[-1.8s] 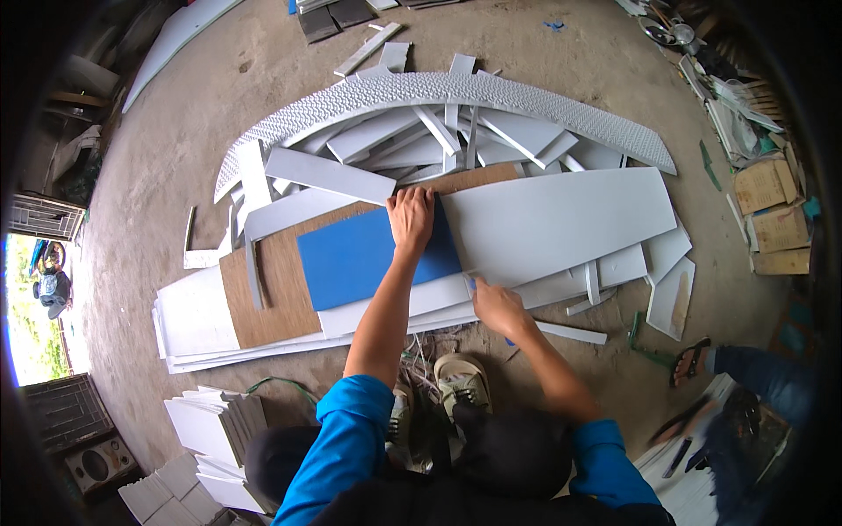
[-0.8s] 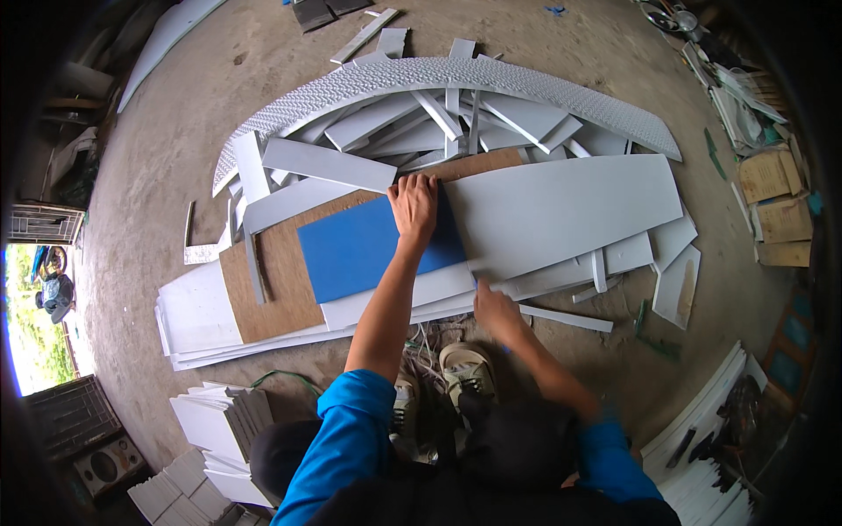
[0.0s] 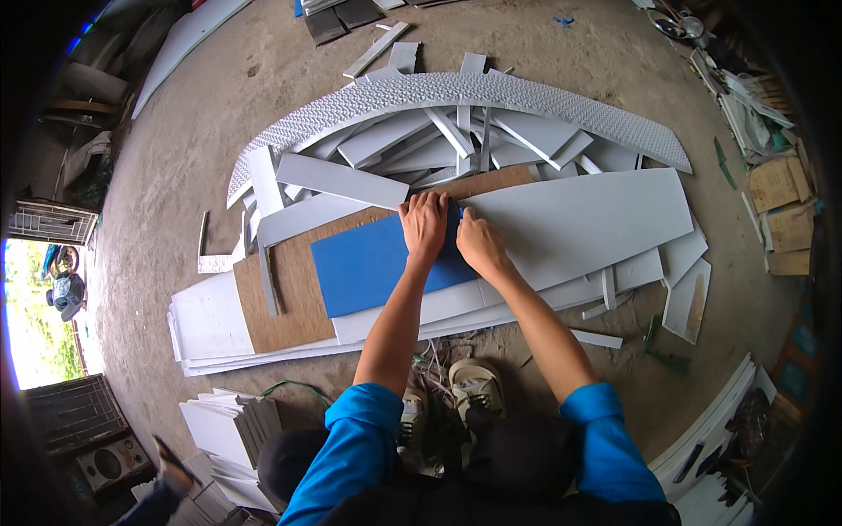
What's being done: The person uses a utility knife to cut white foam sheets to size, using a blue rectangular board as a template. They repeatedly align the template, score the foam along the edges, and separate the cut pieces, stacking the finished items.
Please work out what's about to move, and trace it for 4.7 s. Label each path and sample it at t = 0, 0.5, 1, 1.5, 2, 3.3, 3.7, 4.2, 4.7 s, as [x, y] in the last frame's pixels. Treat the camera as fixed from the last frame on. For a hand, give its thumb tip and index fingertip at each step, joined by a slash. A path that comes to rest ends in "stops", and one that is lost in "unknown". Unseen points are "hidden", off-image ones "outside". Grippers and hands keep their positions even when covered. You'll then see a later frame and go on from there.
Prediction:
blue rectangular template board: [392, 260] [390, 262] [396, 267] [399, 260] [394, 262] [298, 300] [241, 308] [259, 316] [259, 316]
blue utility knife: [463, 217] [482, 269] [493, 315] [470, 218] [474, 252] [438, 266] [376, 252] [542, 263] [559, 256]
long white foam sheet: [533, 239] [533, 239] [533, 239] [533, 239] [533, 239] [533, 239] [533, 239] [513, 234] [509, 228]
left hand: [446, 197]/[437, 197] [451, 196]/[438, 201] [452, 198]/[439, 198] [452, 198]/[441, 201] [449, 198]/[438, 202] [322, 296]/[283, 294] [307, 298]/[262, 296] [455, 244]/[435, 201] [458, 245]/[445, 208]
right hand: [461, 221]/[469, 218] [474, 251]/[477, 247] [489, 321]/[496, 316] [470, 224]/[477, 219] [468, 237]/[472, 233] [423, 240]/[428, 241] [362, 231]/[368, 233] [533, 272]/[548, 239] [557, 268]/[556, 255]

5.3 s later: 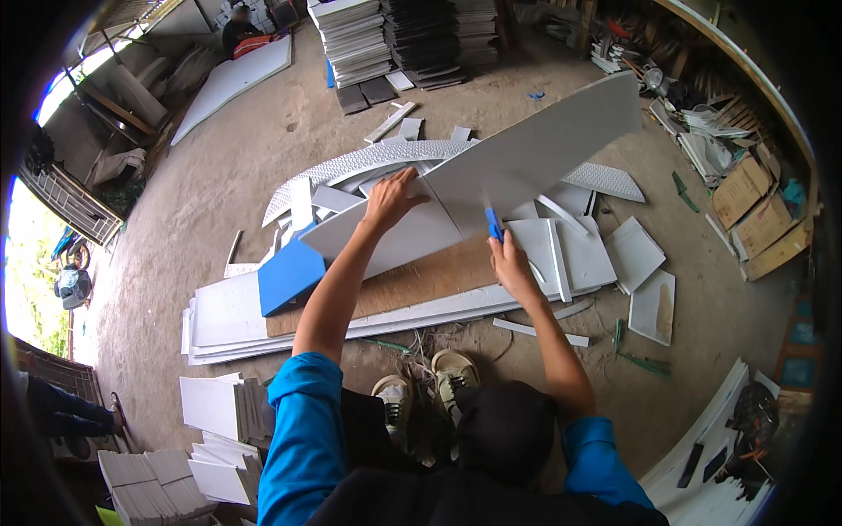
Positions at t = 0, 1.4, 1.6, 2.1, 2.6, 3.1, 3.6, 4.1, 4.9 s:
blue rectangular template board: [289, 272] [289, 272] [289, 272] [289, 272] [289, 272] [289, 272] [289, 272] [289, 272] [276, 283]
blue utility knife: [495, 226] [456, 229] [457, 243] [457, 264] [456, 273] [465, 290] [487, 293] [394, 284] [372, 281]
long white foam sheet: [480, 181] [479, 228] [474, 233] [466, 235] [460, 235] [461, 233] [494, 200] stops
left hand: [428, 200]/[413, 181] [443, 228]/[436, 216] [441, 227]/[434, 217] [448, 233]/[437, 217] [446, 227]/[433, 218] [446, 224]/[434, 216] [404, 257]/[393, 223] [351, 325]/[338, 320] [303, 298]/[296, 305]
right hand: [490, 240]/[496, 240] [456, 237]/[465, 246] [458, 248]/[467, 258] [457, 268]/[462, 273] [455, 276]/[462, 284] [465, 295]/[472, 300] [485, 298]/[489, 303] [397, 289]/[411, 288] [380, 284]/[375, 272]

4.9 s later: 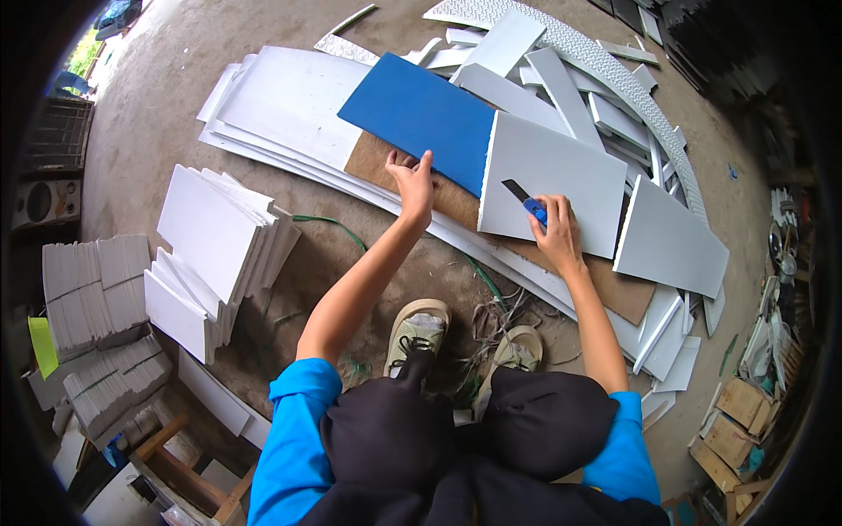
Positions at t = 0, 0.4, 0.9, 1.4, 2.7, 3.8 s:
blue rectangular template board: [421, 121] [333, 88] [530, 170] [550, 200] [537, 190] [593, 209]
blue utility knife: [530, 206] [528, 201] [630, 224] [641, 244] [634, 262] hidden
short white foam panel: [553, 181] [553, 181] [553, 181] [553, 181] [556, 159] [633, 245]
left hand: [424, 151]/[401, 147] [350, 118]/[328, 118] [535, 206]/[516, 199] [537, 238]/[532, 233] [465, 163]/[450, 135] [613, 182]/[640, 162]
right hand: [533, 214]/[540, 198] [535, 208]/[547, 185] [619, 237]/[631, 230] [629, 248]/[646, 240] [594, 222]/[608, 216] [642, 212]/[672, 181]

